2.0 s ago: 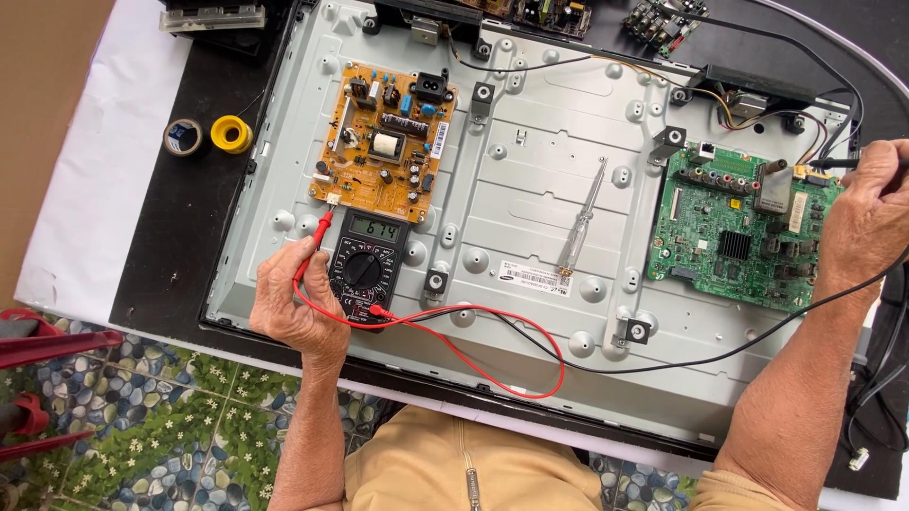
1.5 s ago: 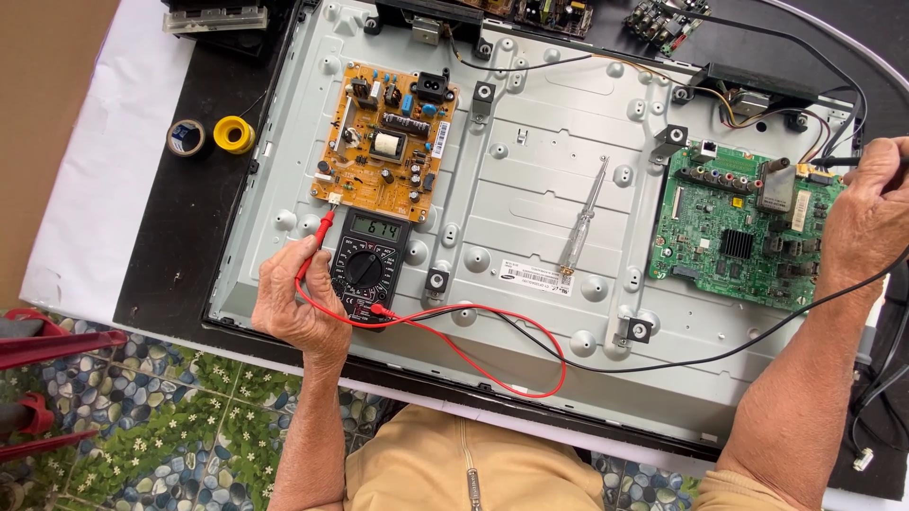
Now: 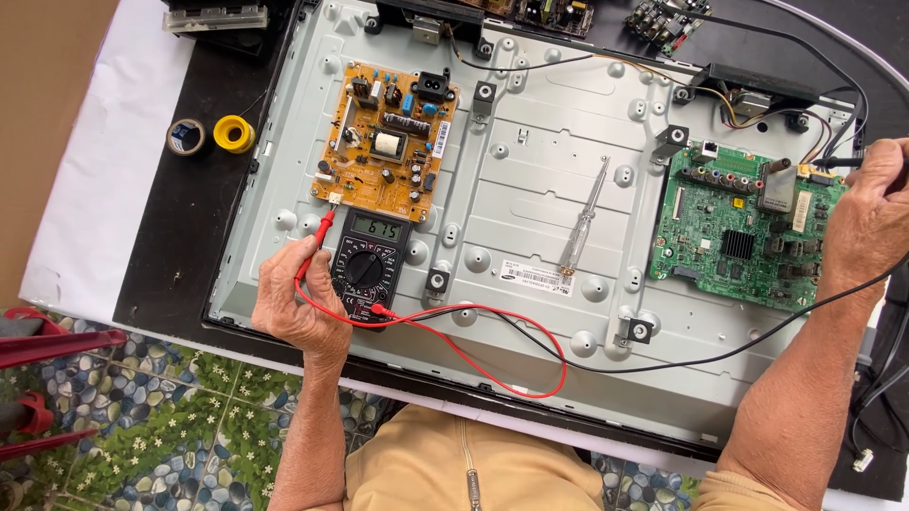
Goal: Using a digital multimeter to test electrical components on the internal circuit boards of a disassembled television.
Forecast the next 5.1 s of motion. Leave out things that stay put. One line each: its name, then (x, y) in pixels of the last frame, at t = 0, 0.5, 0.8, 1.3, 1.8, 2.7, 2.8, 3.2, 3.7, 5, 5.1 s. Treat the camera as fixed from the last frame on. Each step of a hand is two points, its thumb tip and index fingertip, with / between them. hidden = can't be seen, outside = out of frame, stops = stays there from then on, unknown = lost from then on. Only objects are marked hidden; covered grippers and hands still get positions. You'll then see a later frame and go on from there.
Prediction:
right hand: (892, 146)/(870, 169) (893, 146)/(872, 167) (893, 145)/(872, 169) (892, 146)/(874, 162) (891, 145)/(876, 161) (891, 145)/(876, 166) (895, 146)/(876, 167) (902, 151)/(885, 164) (907, 142)/(887, 158) stops

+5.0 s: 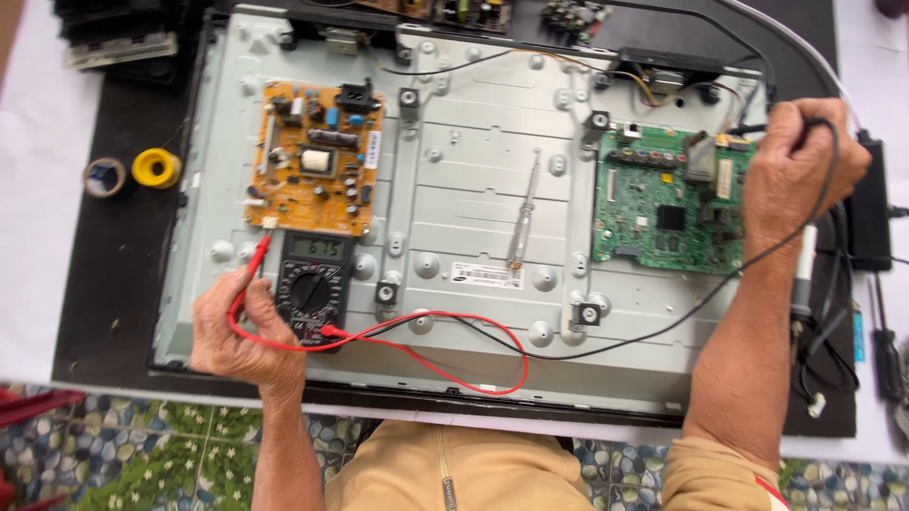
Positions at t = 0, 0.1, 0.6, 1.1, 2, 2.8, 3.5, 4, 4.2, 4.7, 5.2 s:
left hand: (250, 276)/(242, 271) (246, 276)/(238, 272) (251, 277)/(240, 274) (251, 277)/(244, 277) (243, 298)/(245, 278) (251, 291)/(243, 287) (252, 293)/(241, 296) (254, 293)/(246, 298) stops
right hand: (798, 106)/(786, 118) (798, 107)/(786, 120) (797, 107)/(785, 122) (798, 107)/(787, 122) (798, 109)/(785, 127) (797, 106)/(780, 131) (798, 106)/(780, 132) (799, 123)/(796, 124) (799, 121)/(784, 144) (800, 108)/(778, 144) (816, 102)/(798, 121)

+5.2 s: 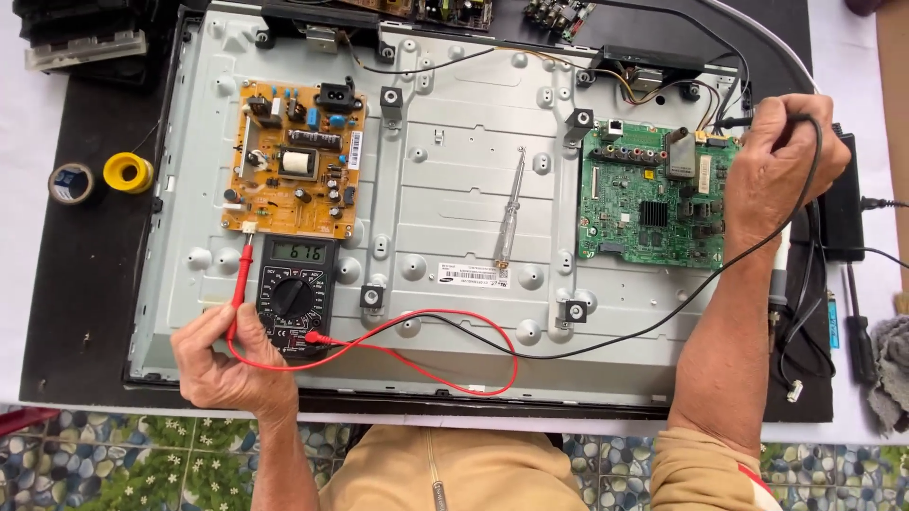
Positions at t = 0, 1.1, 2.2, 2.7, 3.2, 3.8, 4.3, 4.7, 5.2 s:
black multimeter test probe with lead: (750, 122) (740, 126) (741, 123) (739, 124) (738, 124) (740, 124) (459, 224) (281, 226) (269, 234)
right hand: (788, 99)/(772, 118) (772, 101)/(760, 117) (767, 103)/(750, 133) unknown

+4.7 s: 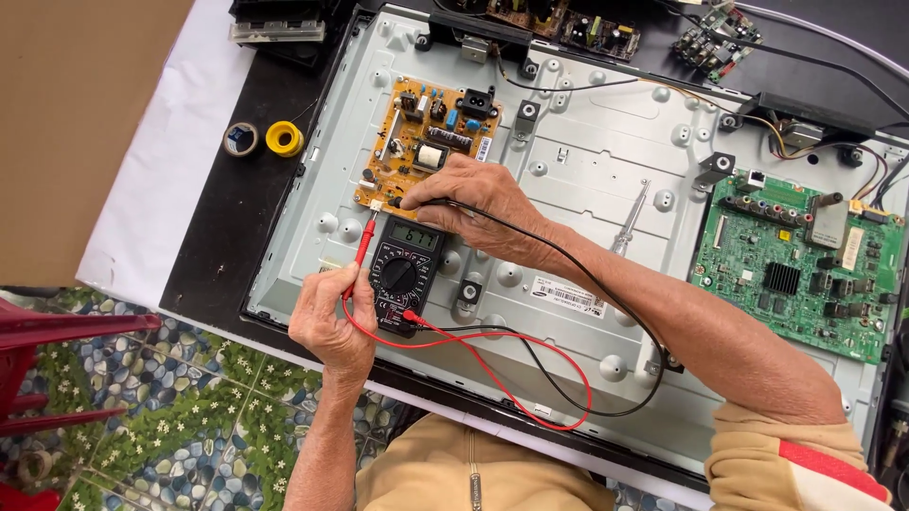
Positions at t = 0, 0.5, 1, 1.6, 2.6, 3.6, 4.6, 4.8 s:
red multimeter test probe with lead: (364, 246) (362, 245) (341, 271) (418, 355) (455, 373) (452, 357) (445, 343) (449, 340)
black multimeter test probe with lead: (420, 203) (403, 209) (405, 205) (641, 260) (790, 412) (860, 251) (761, 365) (744, 378)
left hand: (363, 264)/(361, 270) (362, 265)/(358, 272) (342, 295)/(336, 300) (401, 392)/(392, 386) (409, 408)/(416, 401) (426, 402)/(425, 381) (439, 365)/(436, 351) (442, 362)/(443, 348)
right hand: (411, 208)/(402, 204) (396, 212)/(386, 207) (398, 209)/(392, 204) (653, 278)/(650, 266) (826, 436)/(811, 416) (878, 252)/(870, 248) (803, 402)/(807, 391) (779, 412)/(786, 404)

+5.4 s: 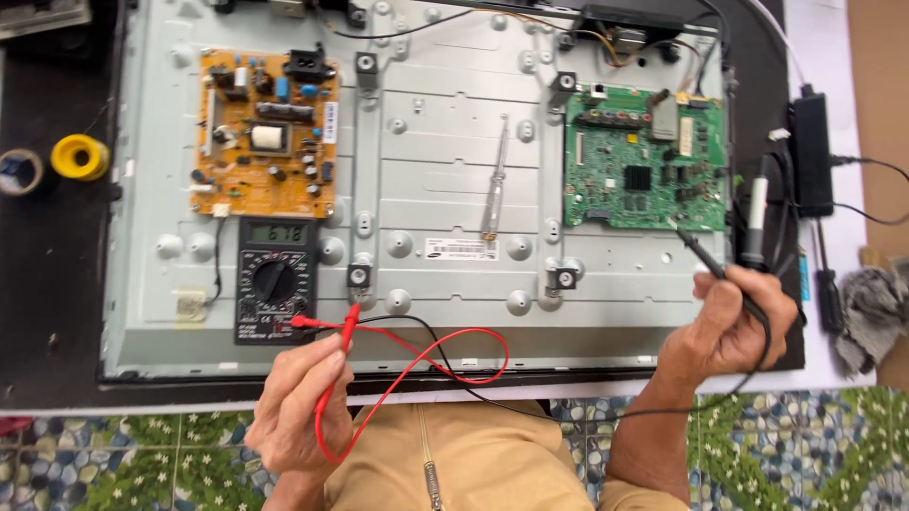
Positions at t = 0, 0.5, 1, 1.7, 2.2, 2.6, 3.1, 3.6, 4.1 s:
red multimeter test probe with lead: (347, 336) (419, 319) (373, 307) (369, 294) (367, 294) (362, 295) (359, 298) stops
black multimeter test probe with lead: (709, 261) (740, 232) (760, 193) (700, 131) (682, 138) (679, 138) (670, 139) stops
left hand: (344, 371)/(340, 359) (414, 358)/(411, 347) (370, 356)/(365, 345) (358, 346)/(355, 331) (357, 347)/(353, 331) (350, 347)/(347, 333) stops
right hand: (735, 286)/(733, 271) (763, 251)/(760, 237) (787, 205)/(775, 193) (721, 126)/(710, 130) (692, 133)/(682, 134) (690, 132)/(680, 133) (678, 137)/(671, 136) stops

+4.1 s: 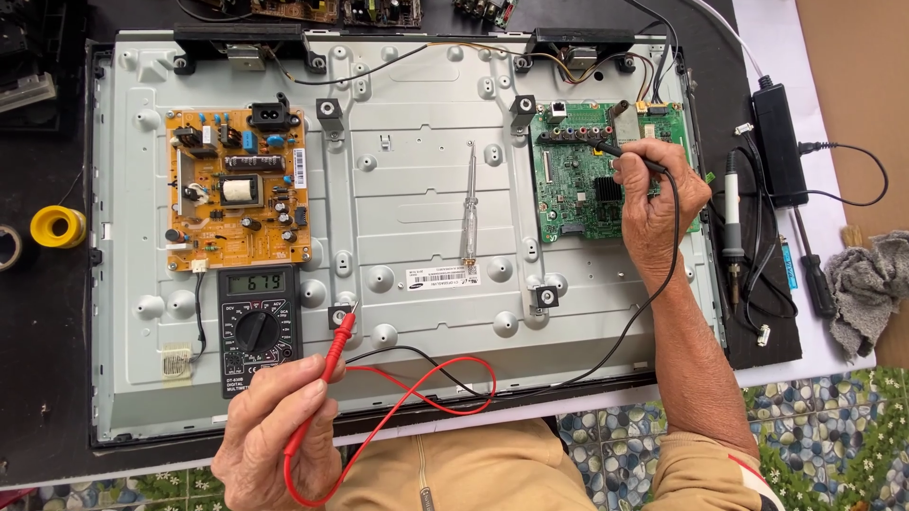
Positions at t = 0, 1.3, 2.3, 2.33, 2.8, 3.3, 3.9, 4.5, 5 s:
red multimeter test probe with lead: (335, 352) (358, 352) (452, 360) (452, 360) (388, 371) (268, 316) (91, 233) (131, 264) (143, 292)
black multimeter test probe with lead: (625, 155) (607, 244) (476, 392) (476, 392) (627, 354) (807, 210) (664, 78) (687, 67) (686, 71)
left hand: (329, 404)/(322, 390) (338, 394)/(341, 377) (438, 353)/(459, 352) (440, 355)/(460, 353) (390, 391)/(374, 367) outside (88, 233)/(88, 217) (144, 259)/(133, 247) (147, 287)/(142, 279)
right hand: (633, 151)/(625, 149) (615, 259)/(627, 242) (483, 420)/(494, 417) (483, 420)/(497, 418) (614, 383)/(622, 388) (794, 230)/(774, 211) (657, 81)/(664, 63) (705, 66)/(693, 59) (700, 73)/(690, 63)

